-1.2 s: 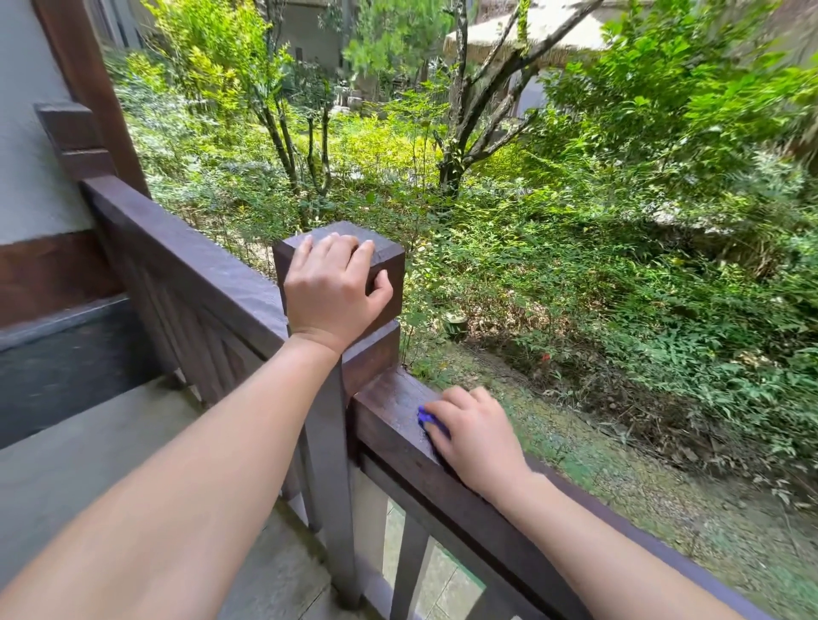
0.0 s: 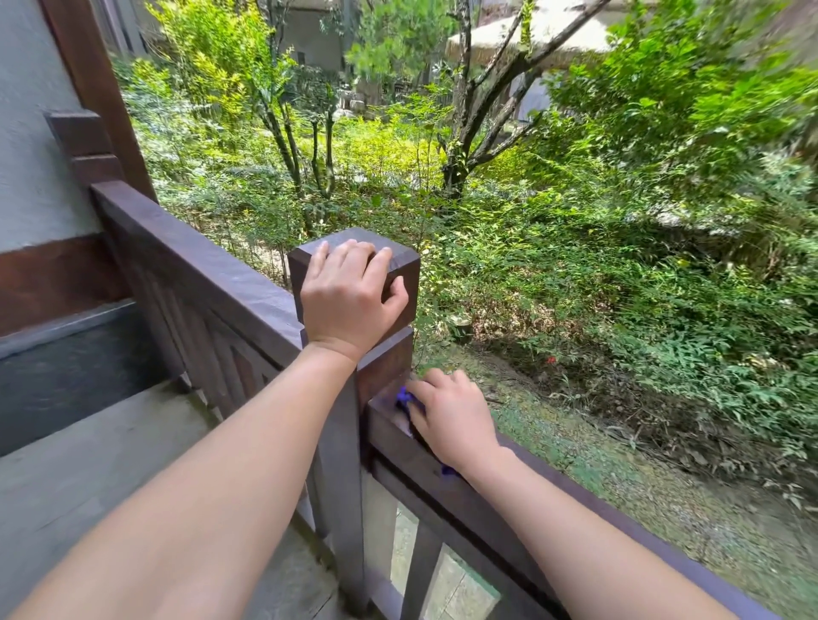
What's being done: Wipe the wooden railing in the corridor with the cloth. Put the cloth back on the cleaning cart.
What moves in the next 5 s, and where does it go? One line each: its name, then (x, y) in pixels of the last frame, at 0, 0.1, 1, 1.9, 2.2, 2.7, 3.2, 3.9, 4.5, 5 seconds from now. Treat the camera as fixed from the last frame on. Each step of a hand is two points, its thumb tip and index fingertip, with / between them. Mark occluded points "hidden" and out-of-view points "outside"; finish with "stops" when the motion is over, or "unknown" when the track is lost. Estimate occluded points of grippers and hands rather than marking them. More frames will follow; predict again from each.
blue cloth: (406, 400) (427, 384) (509, 420) outside hidden hidden hidden hidden hidden hidden
left hand: (386, 273)/(380, 255) (387, 273)/(381, 255) (419, 330)/(416, 285) outside unknown
right hand: (413, 402)/(415, 398) (432, 381)/(435, 379) (500, 418)/(490, 408) outside unknown

